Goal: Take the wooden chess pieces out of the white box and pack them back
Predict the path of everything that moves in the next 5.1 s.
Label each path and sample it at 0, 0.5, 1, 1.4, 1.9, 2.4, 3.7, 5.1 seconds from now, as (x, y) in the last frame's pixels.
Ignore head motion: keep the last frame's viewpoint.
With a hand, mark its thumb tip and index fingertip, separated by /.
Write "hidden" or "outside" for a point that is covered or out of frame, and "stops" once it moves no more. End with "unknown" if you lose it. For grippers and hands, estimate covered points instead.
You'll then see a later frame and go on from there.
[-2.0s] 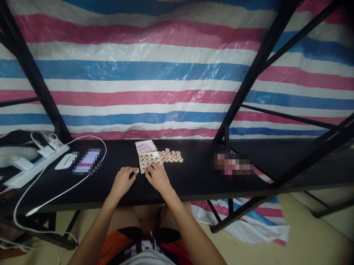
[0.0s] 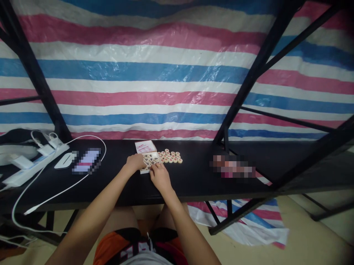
round wooden chess piece: hidden hidden hidden hidden hidden (118, 156) (126, 160) (126, 160)
left hand: (145, 166)/(142, 162) (127, 160)/(126, 159) (134, 157)/(134, 152) (144, 162)/(142, 160) (143, 163)/(141, 161) (120, 157)/(118, 155) (146, 169)/(143, 170) (118, 158)/(117, 155)

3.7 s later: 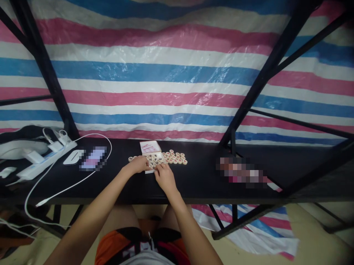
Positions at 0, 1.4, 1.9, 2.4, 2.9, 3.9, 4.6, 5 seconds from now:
left hand: (150, 169)/(147, 170) (122, 157)/(122, 153) (149, 170)/(150, 170) (152, 175)/(154, 169) (155, 181)/(156, 169) (136, 162)/(138, 161) (133, 160)/(131, 155) (136, 163)/(134, 156)

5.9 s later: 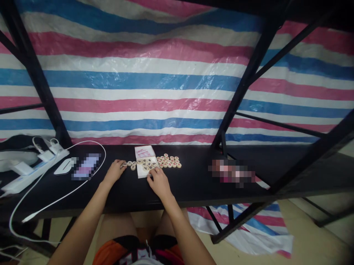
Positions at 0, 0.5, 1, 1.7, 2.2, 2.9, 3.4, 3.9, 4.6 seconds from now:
round wooden chess piece: hidden hidden hidden hidden (136, 160) (130, 167) hidden hidden hidden
left hand: (126, 166)/(126, 163) (123, 167)/(122, 161) (139, 161)/(139, 160) (143, 163)/(141, 162) (138, 160)/(138, 160) (131, 168)/(131, 169) (136, 170)/(138, 169) (134, 169)/(136, 167) (148, 171)/(145, 170)

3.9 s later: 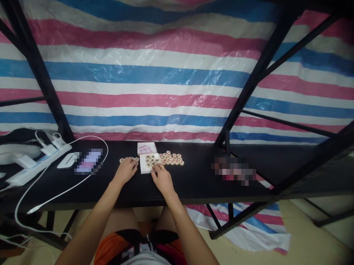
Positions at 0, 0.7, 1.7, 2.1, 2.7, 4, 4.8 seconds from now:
round wooden chess piece: hidden hidden hidden hidden (134, 164) (121, 165) (121, 164)
left hand: (137, 165)/(139, 163) (150, 167)/(147, 166) (131, 167)/(132, 164) (154, 166)/(151, 169) (136, 165)/(137, 163) (122, 170)/(120, 164) (131, 171)/(134, 170)

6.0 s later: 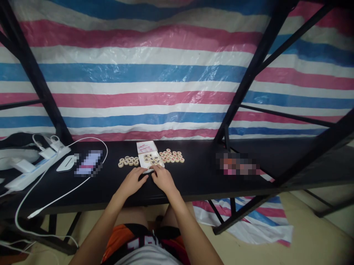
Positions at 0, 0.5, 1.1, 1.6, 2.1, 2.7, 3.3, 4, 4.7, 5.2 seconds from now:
left hand: (147, 176)/(149, 171) (149, 178)/(150, 168) (146, 168)/(148, 167) (149, 163)/(150, 163) (149, 164)/(152, 164) (150, 169)/(154, 166) (151, 170)/(154, 166) (150, 167)/(150, 167) (150, 167)/(151, 166) (150, 167)/(151, 163)
right hand: (154, 173)/(150, 167) (154, 173)/(148, 168) (156, 169)/(151, 167) (156, 169)/(153, 169) (156, 169)/(153, 169) (154, 167)/(150, 166) (154, 168)/(151, 165) (155, 167)/(153, 165) (154, 165)/(151, 163) (153, 168)/(153, 166)

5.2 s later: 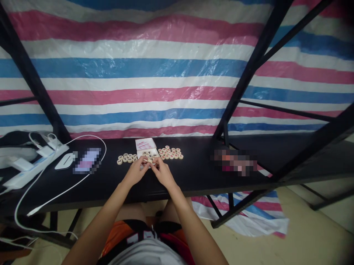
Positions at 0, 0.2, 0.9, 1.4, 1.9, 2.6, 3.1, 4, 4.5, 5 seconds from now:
round wooden chess piece: (150, 160) (149, 162) (150, 162) (149, 162) (149, 161) (149, 159) (150, 161) (135, 166) stops
left hand: (149, 164)/(149, 160) (149, 163)/(149, 162) (149, 165)/(148, 164) (148, 166)/(150, 161) (147, 163)/(148, 162) (147, 163)/(147, 155) (147, 164)/(149, 159) (136, 169)/(136, 168) (136, 170)/(138, 165) (136, 170)/(136, 163)

